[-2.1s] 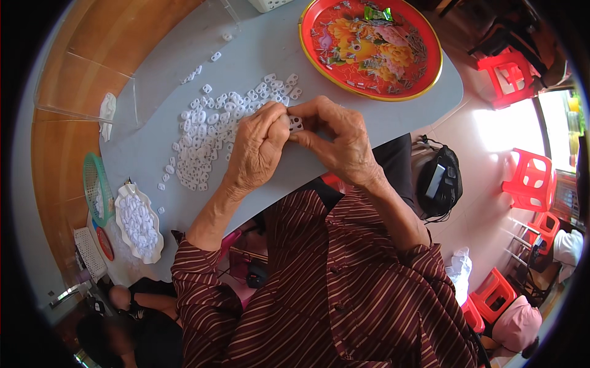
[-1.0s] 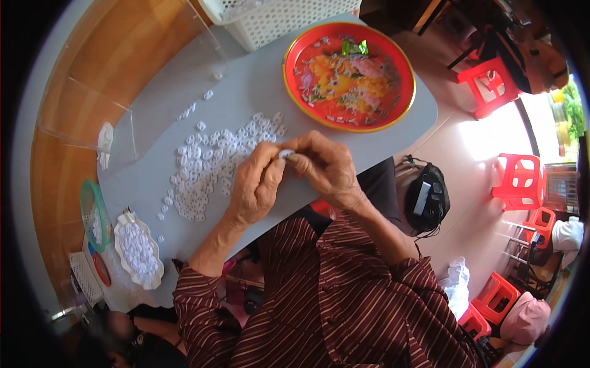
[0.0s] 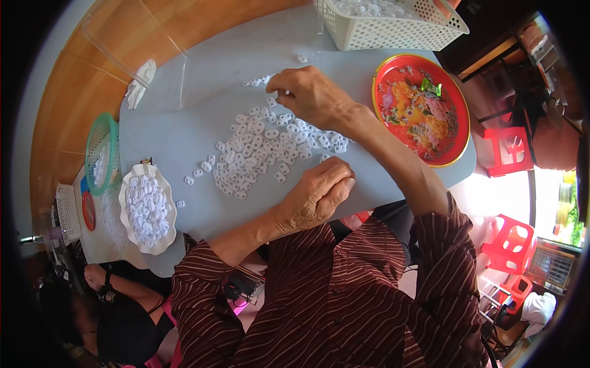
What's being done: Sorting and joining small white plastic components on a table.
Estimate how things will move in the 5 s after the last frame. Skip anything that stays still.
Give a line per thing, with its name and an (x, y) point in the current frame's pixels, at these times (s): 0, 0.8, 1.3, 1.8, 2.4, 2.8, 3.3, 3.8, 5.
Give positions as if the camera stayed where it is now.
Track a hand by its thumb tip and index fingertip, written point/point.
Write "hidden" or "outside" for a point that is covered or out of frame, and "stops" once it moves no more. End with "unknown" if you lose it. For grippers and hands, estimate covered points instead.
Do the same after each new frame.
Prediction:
white two-hole plastic base: (271, 101) (326, 130) (333, 135) (344, 148) (316, 138) (340, 166) (322, 140) (350, 150) (356, 172)
left hand: (349, 181)/(349, 180) (315, 122)/(330, 145) (327, 132)/(337, 136) (343, 149)/(338, 158) (317, 137)/(324, 144) (338, 158)/(342, 167) (324, 138)/(326, 150) (348, 144)/(347, 157) (353, 169)/(348, 174)
right hand: (284, 95)/(277, 90) (336, 126)/(331, 121) (349, 138)/(346, 131) (370, 142)/(368, 140) (360, 172)/(359, 162) (390, 129)/(391, 121) (427, 107)/(423, 101) (420, 115)/(416, 109) (371, 170)/(370, 153)

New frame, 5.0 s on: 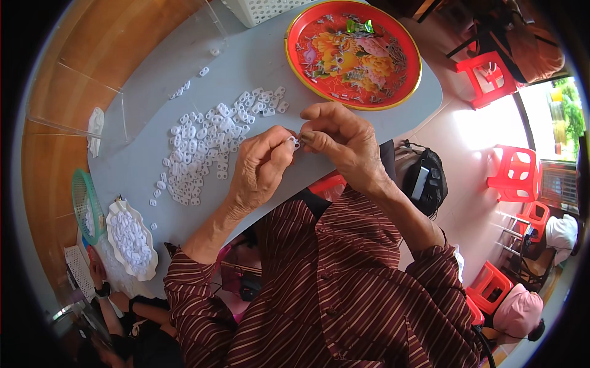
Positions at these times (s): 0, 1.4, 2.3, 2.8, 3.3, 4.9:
white two-hole plastic base: (294, 144) (301, 145) (302, 143) (302, 143) (299, 142) (306, 148)
left hand: (289, 141)/(287, 148) (298, 146)/(290, 146) (298, 147)/(292, 150) (296, 141)/(291, 150) (294, 140)/(289, 150) (302, 148)/(294, 156)
right hand: (308, 135)/(305, 118) (309, 143)/(314, 121) (306, 138)/(311, 136) (306, 134)/(311, 137) (313, 134)/(309, 121) (310, 141)/(316, 140)

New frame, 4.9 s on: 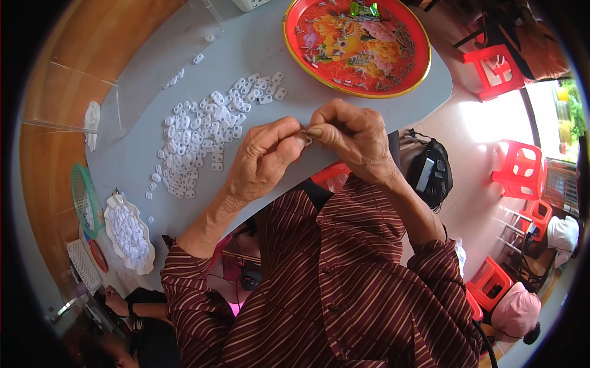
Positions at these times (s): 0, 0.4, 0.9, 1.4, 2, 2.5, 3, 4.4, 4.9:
white two-hole plastic base: (306, 138) (307, 136) (307, 129) (305, 130) (305, 128) (306, 128) (307, 127) (312, 129) (316, 129)
small metal pins: (305, 132) (307, 131) (306, 125) (306, 127) (311, 123) (312, 122) (313, 121) (316, 122) (320, 124)
left hand: (301, 138)/(293, 146) (302, 136)/(295, 146) (301, 131)/(299, 131) (303, 140)/(302, 134) (278, 100)/(280, 87) (289, 98)/(286, 92) (274, 102)/(273, 95) (234, 101)/(239, 91) (180, 108)/(183, 102)
right hand: (311, 131)/(316, 129) (313, 131)/(313, 130) (316, 119)/(316, 121) (310, 130)/(315, 126) (309, 133)/(313, 128) unknown

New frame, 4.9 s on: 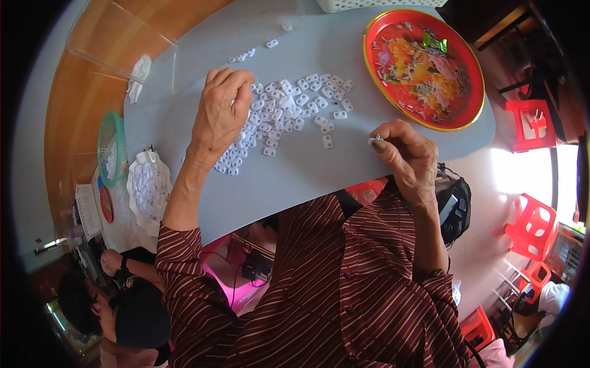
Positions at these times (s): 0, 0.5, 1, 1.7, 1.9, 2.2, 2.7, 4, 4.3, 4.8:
white two-hole plastic base: (373, 141) (376, 141) (374, 141) (372, 131) (364, 126) (371, 128) (366, 133) (357, 133) (357, 137) (357, 141)
white plastic cover: hidden hidden hidden (327, 119) (351, 124) (355, 126) (356, 114) (357, 123) (358, 130) (356, 138)
small metal pins: (378, 137) (381, 137) (378, 137) (374, 127) (373, 127) (371, 127) (368, 127) hidden hidden hidden
left hand: (245, 85)/(250, 81) (242, 105)/(243, 95) (250, 103)/(248, 98) (317, 126)/(320, 115) (341, 133)/(350, 117) (351, 126)/(349, 120) (348, 112)/(354, 124) (351, 119)/(342, 125) (349, 123)/(339, 129) (347, 131)/(349, 129)
right hand: (373, 143)/(377, 140) (376, 143)/(380, 139) (374, 143)/(378, 140) (374, 133)/(373, 129) (370, 126)/(364, 125) (377, 128)/(370, 125) (372, 135)/(367, 123) (357, 142)/(364, 116) (350, 147)/(362, 122) (351, 152)/(364, 136)

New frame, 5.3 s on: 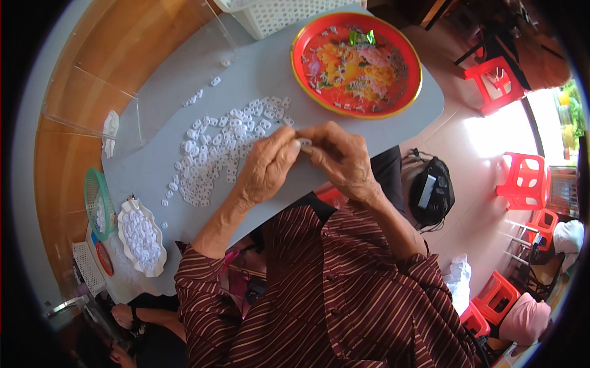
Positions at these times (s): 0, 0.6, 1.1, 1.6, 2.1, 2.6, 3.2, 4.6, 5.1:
small white plastic piece: hidden hidden hidden hidden hidden (257, 121) (219, 93) hidden hidden
left hand: (295, 140)/(294, 143) (272, 149)/(281, 151) (278, 153)/(284, 156) (276, 154)/(281, 156) (276, 153)/(282, 156) (240, 126)/(263, 132) (261, 139)/(270, 145) (206, 118)/(218, 122) (212, 118)/(222, 124)
right hand: (306, 152)/(307, 139) outside (207, 151)/(195, 137) (249, 96)/(243, 94) (254, 102)/(249, 98) (256, 115)/(253, 113) (250, 94)/(248, 92) (254, 103)/(254, 101) (249, 109)/(249, 104)

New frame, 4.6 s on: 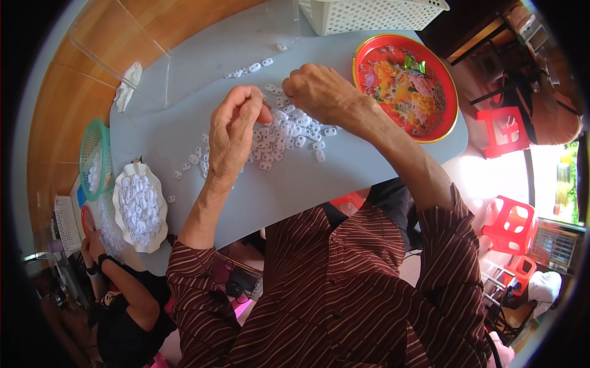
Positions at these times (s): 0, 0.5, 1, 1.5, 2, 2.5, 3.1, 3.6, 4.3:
white two-hole plastic base: hidden hidden (291, 101) (294, 110) (295, 106) (281, 100) (299, 121) (306, 137) (310, 140)
left hand: (258, 96)/(265, 104) (266, 97)/(270, 106) (289, 108)/(288, 110) (287, 105)/(299, 115) (290, 110)/(292, 112) (278, 102)/(286, 115) (292, 122)/(296, 131) (301, 137)/(306, 140) (305, 142)/(310, 143)
right hand: (299, 95)/(299, 93) (295, 99)/(296, 94) (300, 102)/(295, 108) (300, 111)/(298, 107) (302, 108)/(303, 104) (303, 103)/(301, 101) (317, 112)/(316, 108) (390, 81)/(390, 80) (391, 82)/(389, 82)

